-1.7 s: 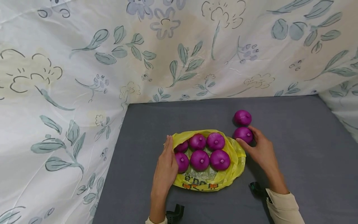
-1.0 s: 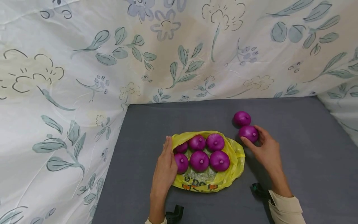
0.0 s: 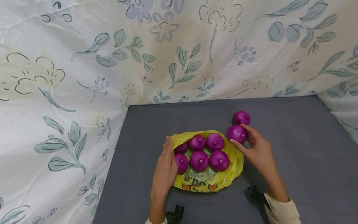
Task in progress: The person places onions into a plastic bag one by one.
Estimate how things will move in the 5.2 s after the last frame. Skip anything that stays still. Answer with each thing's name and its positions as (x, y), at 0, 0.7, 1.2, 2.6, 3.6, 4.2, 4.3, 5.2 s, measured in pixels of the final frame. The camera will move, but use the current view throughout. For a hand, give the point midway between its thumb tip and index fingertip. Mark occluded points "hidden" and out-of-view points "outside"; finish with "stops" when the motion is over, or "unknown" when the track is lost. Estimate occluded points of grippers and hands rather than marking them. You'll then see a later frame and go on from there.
purple onion: (237, 134) (223, 141) (208, 150) (189, 177) (189, 182) stops
right hand: (238, 134) (224, 141) (208, 150) (186, 178) (186, 183) (186, 181) (187, 179) (241, 123)

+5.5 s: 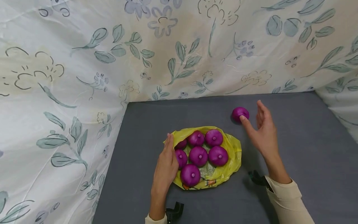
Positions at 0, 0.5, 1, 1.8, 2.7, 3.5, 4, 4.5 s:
purple onion: (241, 114) (241, 114) (241, 114) (241, 114) (240, 109) (232, 111) (228, 121) (221, 139)
right hand: (253, 109) (252, 109) (247, 111) (244, 112) (243, 107) (233, 113) (229, 124) (222, 143)

